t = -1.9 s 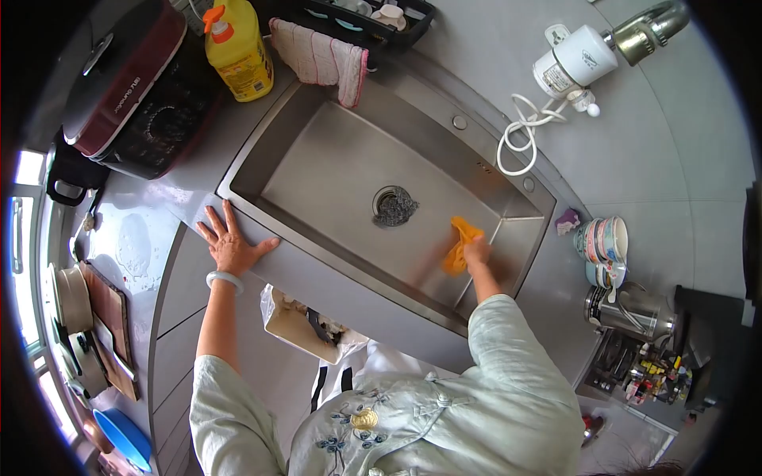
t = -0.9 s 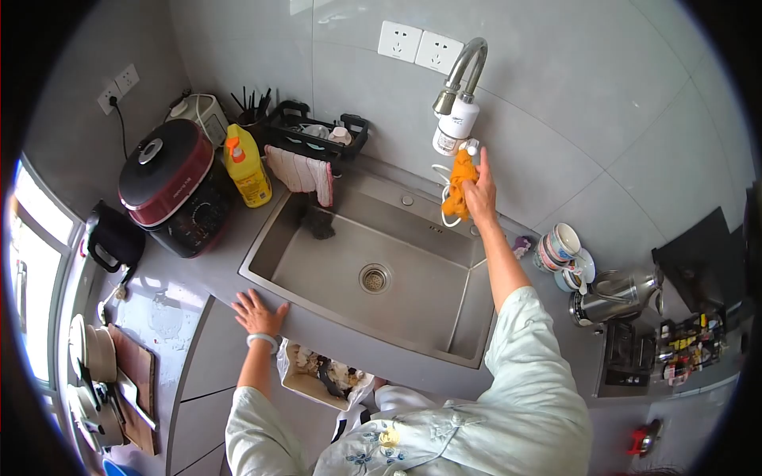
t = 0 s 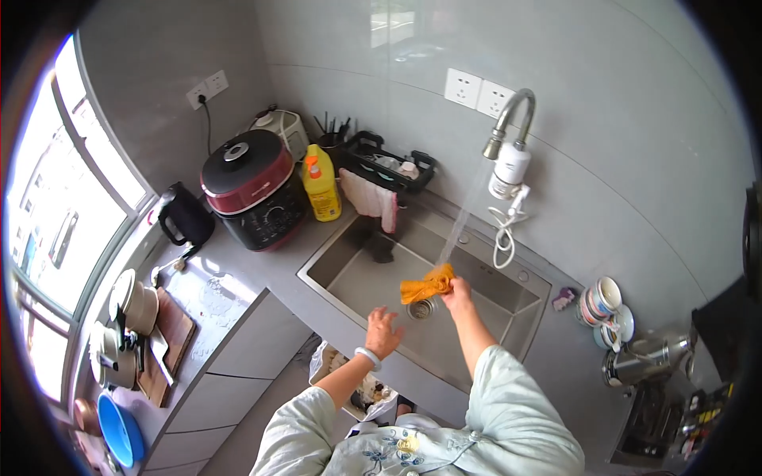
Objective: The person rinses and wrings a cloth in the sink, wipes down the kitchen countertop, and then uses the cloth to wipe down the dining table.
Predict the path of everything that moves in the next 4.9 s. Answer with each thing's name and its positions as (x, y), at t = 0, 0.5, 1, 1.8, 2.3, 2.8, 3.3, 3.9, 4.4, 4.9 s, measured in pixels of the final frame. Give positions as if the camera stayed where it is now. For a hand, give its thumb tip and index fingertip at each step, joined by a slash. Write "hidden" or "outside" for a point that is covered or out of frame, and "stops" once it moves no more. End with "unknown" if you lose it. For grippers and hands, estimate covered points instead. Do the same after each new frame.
orange cloth: (426, 286) (415, 280) (416, 282) (437, 288) (419, 283) (429, 284) (431, 290) (426, 291) (443, 288) (438, 278)
left hand: (399, 329)/(393, 313) (364, 348)/(362, 340) (408, 314)/(404, 305) (431, 283)/(428, 280) (412, 282)/(411, 279) (425, 286)/(430, 287) (415, 289)/(418, 290) (419, 255)/(418, 253) (431, 274)/(439, 269) (422, 273)/(428, 277)
right hand: (447, 279)/(444, 268) (428, 266)/(417, 264) (430, 273)/(424, 269) (516, 203)/(503, 206) (437, 277)/(430, 276) (443, 279)/(430, 278) (451, 278)/(441, 275) (432, 285)/(427, 280) (461, 282)/(447, 277) (453, 267)/(443, 262)

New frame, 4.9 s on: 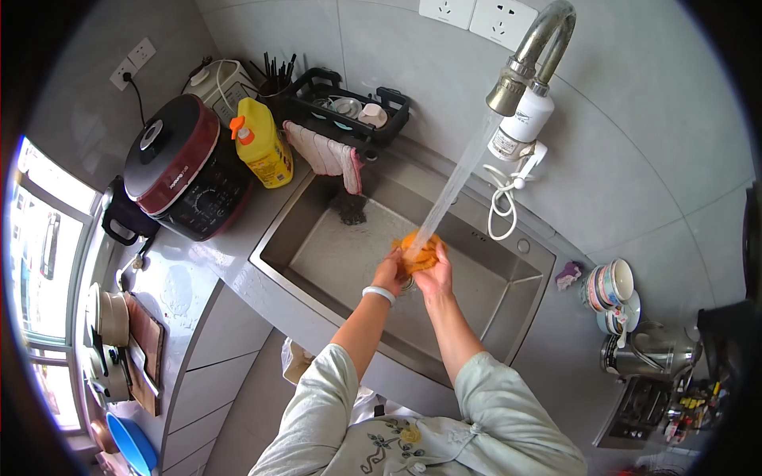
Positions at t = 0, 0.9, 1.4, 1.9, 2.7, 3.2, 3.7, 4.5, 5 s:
orange cloth: (418, 252) (404, 262) (412, 253) (419, 251) hidden hidden (402, 312) (181, 425) (178, 407)
left hand: (397, 246)/(407, 248) (387, 249)/(397, 250) (399, 237)/(415, 233) (410, 224)/(424, 230) (428, 267)/(427, 248) (414, 272)/(415, 272) (377, 314)/(379, 293) (185, 433)/(168, 414) (166, 402)/(164, 394)
right hand: (436, 242)/(424, 234) (416, 246)/(407, 244) (506, 201)/(507, 188) (524, 203)/(517, 178) (415, 299)/(418, 290) (416, 293)/(415, 286) (408, 307)/(406, 296) (170, 427)/(149, 399) (165, 396)/(167, 390)

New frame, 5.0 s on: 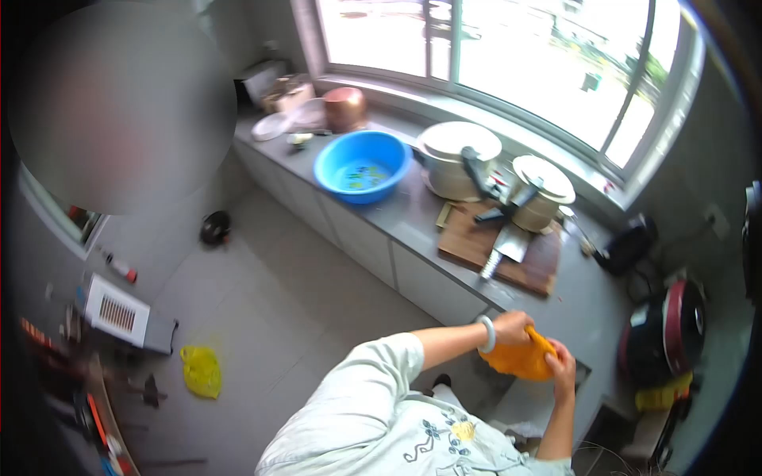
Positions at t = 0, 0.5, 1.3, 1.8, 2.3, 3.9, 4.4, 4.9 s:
orange cloth: (524, 357) (591, 330) (570, 258) (569, 311) (511, 292) hidden hidden hidden
left hand: (527, 340)/(529, 332) (512, 308)/(510, 307) (441, 316)/(441, 318) (416, 317)/(417, 320) (369, 324)/(370, 326) unknown
right hand: (549, 354)/(547, 351) (577, 332)/(593, 324) (560, 271)/(561, 259) (563, 318)/(565, 307) (483, 296)/(495, 285) unknown

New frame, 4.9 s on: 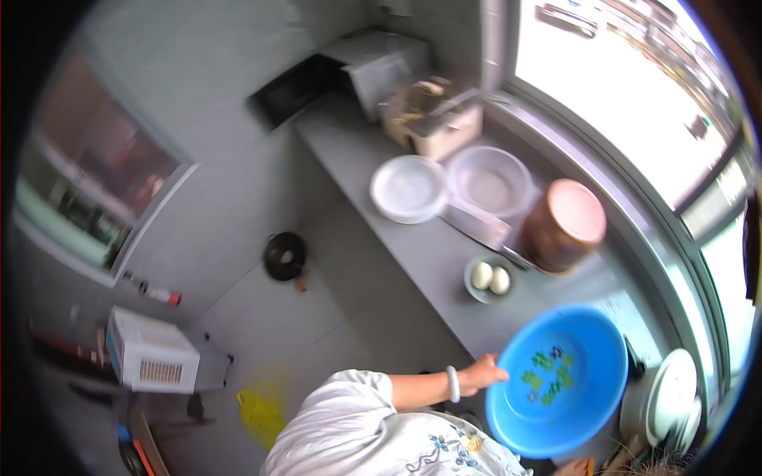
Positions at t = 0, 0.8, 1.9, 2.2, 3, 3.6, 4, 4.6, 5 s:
orange cloth: hidden (608, 444) (614, 366) (610, 356) (644, 333) (652, 332) (602, 325) (664, 345) (660, 356)
blue plastic basin: hidden (574, 379) (571, 363) (573, 355) (575, 337) (556, 356) (554, 357) (567, 358) (564, 356)

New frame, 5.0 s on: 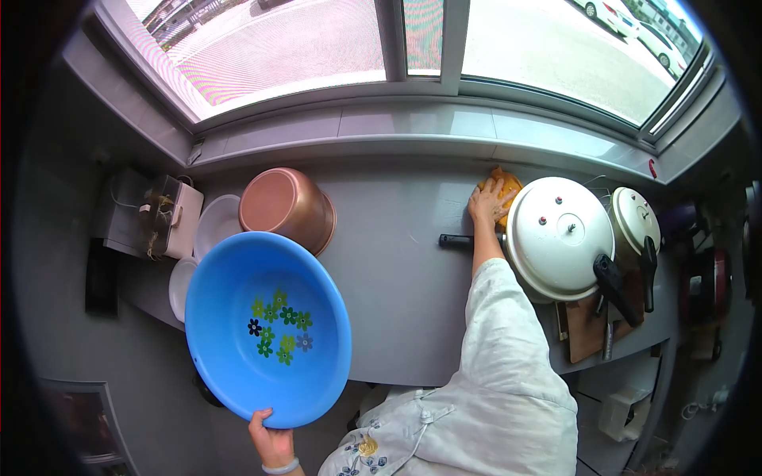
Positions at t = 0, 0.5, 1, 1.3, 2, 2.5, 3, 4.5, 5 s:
orange cloth: (502, 194) (479, 199) (393, 256) (414, 266) (458, 272) (329, 299) (394, 346) (497, 372) (550, 348)
blue plastic basin: (268, 330) (266, 325) (276, 323) (275, 332) (248, 355) (222, 386) (241, 375) (302, 388) (396, 321)
left hand: (268, 411)/(263, 391) (272, 407)/(267, 388) (270, 409)/(265, 387) (268, 416)/(263, 393) (256, 432)/(253, 411) (234, 454)/(229, 434) (245, 439)/(242, 423) (300, 455)/(291, 434) (375, 390)/(367, 368)
right hand: (476, 190)/(489, 178) (450, 192)/(469, 182) (381, 277)/(376, 256) (407, 284)/(402, 263) (439, 282)/(444, 261) (319, 328)/(311, 308) (399, 367)/(389, 368) (490, 377)/(487, 384) (537, 363)/(539, 347)

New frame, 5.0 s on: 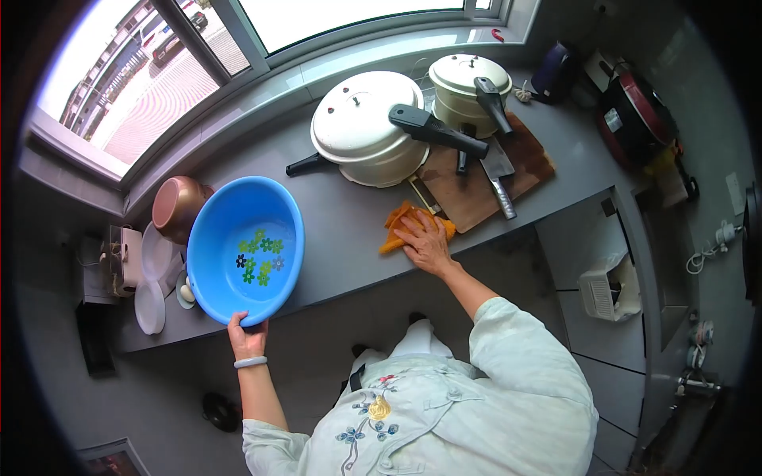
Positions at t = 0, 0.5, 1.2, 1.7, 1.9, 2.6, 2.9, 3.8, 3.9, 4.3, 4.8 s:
orange cloth: (413, 228) (422, 225) (406, 230) (454, 253) (503, 253) (383, 241) (385, 275) (573, 206) (603, 209) (674, 248) (702, 268)
blue plastic basin: (246, 251) (267, 222) stops
left hand: (245, 312)/(243, 299) (267, 274)/(264, 269) (285, 301)/(299, 296) (299, 389)/(310, 382) (298, 413)/(308, 406) outside (403, 473)/(408, 467) (432, 424)/(437, 421) (433, 423)/(439, 420) (452, 394)/(457, 394) (555, 330)/(552, 334)
right hand: (407, 249)/(398, 231) (421, 247)/(409, 227) (405, 242)/(390, 231) (453, 270)/(445, 273) (498, 259)/(490, 257) (381, 247)/(367, 239) (393, 287)/(378, 291) (571, 217)/(566, 213) (595, 213)/(591, 210) (677, 240)/(675, 233) (706, 263)/(704, 259)

